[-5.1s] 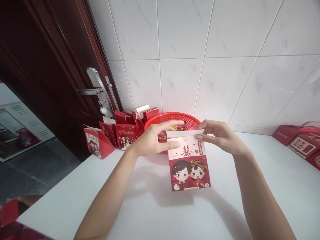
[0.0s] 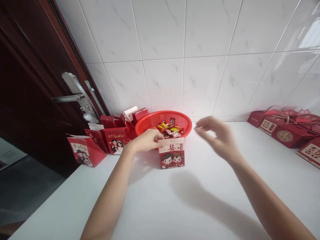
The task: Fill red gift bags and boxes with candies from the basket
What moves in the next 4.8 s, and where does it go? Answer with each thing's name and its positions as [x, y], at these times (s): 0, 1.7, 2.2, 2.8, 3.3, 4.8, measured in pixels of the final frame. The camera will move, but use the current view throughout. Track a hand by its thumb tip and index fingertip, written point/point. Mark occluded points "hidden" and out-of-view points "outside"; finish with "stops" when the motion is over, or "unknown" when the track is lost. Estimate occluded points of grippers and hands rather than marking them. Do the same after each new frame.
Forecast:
red and cream gift box with cartoon couple faces: [172, 153] hidden [274, 144] stops
red gift box with bride in white dress and groom: [117, 141] [117, 141] [119, 142] [118, 145] [163, 169] [175, 162]
left hand: [164, 145]/[163, 146] [149, 132]/[155, 131] [113, 133]/[118, 128] [111, 131]/[116, 132] [155, 140]/[157, 139] [174, 140]/[178, 148]

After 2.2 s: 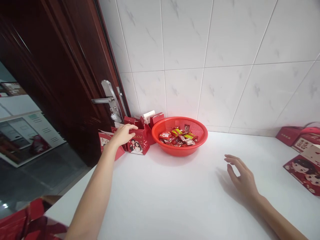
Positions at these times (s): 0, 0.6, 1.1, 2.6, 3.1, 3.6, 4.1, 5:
red gift box with bride in white dress and groom: [137, 141] [137, 144] [177, 174] [189, 169] [188, 174] [189, 172] [189, 173] [190, 170]
left hand: [133, 133]/[138, 129] [133, 131]/[136, 132] [171, 145]/[173, 144] [189, 147]/[192, 155] [180, 137]/[186, 142] [172, 133]/[173, 133] [178, 129]/[177, 127] [188, 126]/[187, 129]
right hand: [230, 165]/[225, 162] [222, 171]/[216, 171] [201, 184]/[197, 171] [194, 187]/[195, 171] [194, 189]/[194, 169] [198, 185]/[198, 168] [197, 187]/[197, 169] [205, 178]/[199, 166]

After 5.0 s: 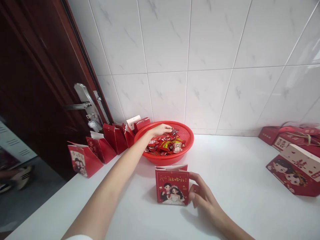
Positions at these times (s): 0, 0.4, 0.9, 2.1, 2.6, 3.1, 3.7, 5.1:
red gift box with bride in white dress and groom: [172, 186] [179, 187] stops
handful of red wrapped candies: [170, 132] [204, 159] [199, 173] [200, 176] [200, 176] [200, 177] [200, 178] [208, 164]
left hand: [175, 132]/[174, 134] [199, 158]/[204, 160] [194, 153]/[198, 154] [168, 144]/[169, 143] [170, 150]/[172, 145] [167, 139]/[171, 135] [157, 152]/[164, 142] [203, 158]/[211, 154]
right hand: [190, 191]/[185, 176] [209, 165]/[195, 171] [201, 176]/[198, 175] [198, 179]/[195, 175] [198, 179]/[195, 175] [198, 180]/[195, 176] [198, 180]/[195, 177] [217, 163]/[210, 159]

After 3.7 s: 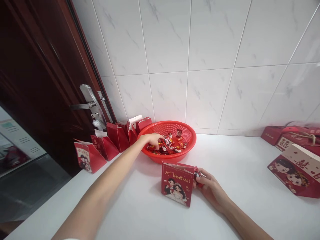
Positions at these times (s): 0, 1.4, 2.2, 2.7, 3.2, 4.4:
handful of red wrapped candies: [198, 176] [206, 162] [203, 167] stops
left hand: [157, 150]/[164, 140] [202, 156]/[210, 153] [173, 154]/[177, 147] [172, 140]/[177, 137] [174, 154]/[180, 154] [174, 139]/[173, 135]
right hand: [196, 177]/[193, 175] [216, 161]/[208, 157] [208, 164]/[201, 164] [207, 165]/[201, 165] [207, 164]/[200, 165] [207, 164]/[202, 168]

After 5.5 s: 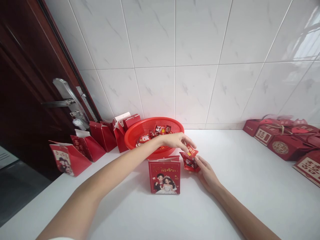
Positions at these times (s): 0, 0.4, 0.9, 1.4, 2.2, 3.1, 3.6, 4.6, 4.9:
red gift box with bride in white dress and groom: [165, 176] [165, 176] [165, 176] [165, 176] [168, 180] [169, 188] stops
handful of red wrapped candies: [190, 160] [191, 161] [191, 163] [193, 161] [202, 153] [172, 165] [167, 167] [172, 172] [168, 175]
left hand: [189, 154]/[196, 150] [187, 162]/[194, 157] [190, 168]/[194, 160] [169, 159]/[170, 161] [159, 160]/[168, 162] [168, 187]/[174, 159] [168, 184]/[175, 155] [167, 190]/[175, 159] [167, 190]/[174, 160]
right hand: [195, 156]/[189, 158] [193, 159]/[190, 159] [191, 162]/[189, 159] [193, 160]/[190, 157] [202, 155]/[201, 152] [181, 170]/[175, 174] [185, 170]/[178, 179] [171, 175]/[166, 179] [165, 179]/[158, 180]

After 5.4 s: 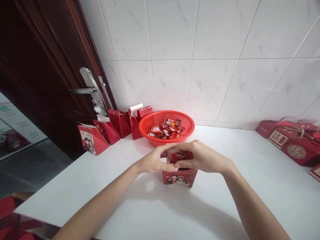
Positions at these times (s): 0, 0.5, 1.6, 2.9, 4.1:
red gift box with bride in white dress and groom: [179, 173] [179, 171] [168, 166] [167, 173] [167, 167]
left hand: [179, 170]/[185, 147] [178, 162]/[183, 145] [166, 149]/[162, 139] [163, 148]/[164, 152] [159, 150]/[164, 147]
right hand: [177, 166]/[173, 162] [183, 160]/[182, 165] [176, 150]/[171, 145] [172, 148]/[174, 153] [171, 150]/[170, 155]

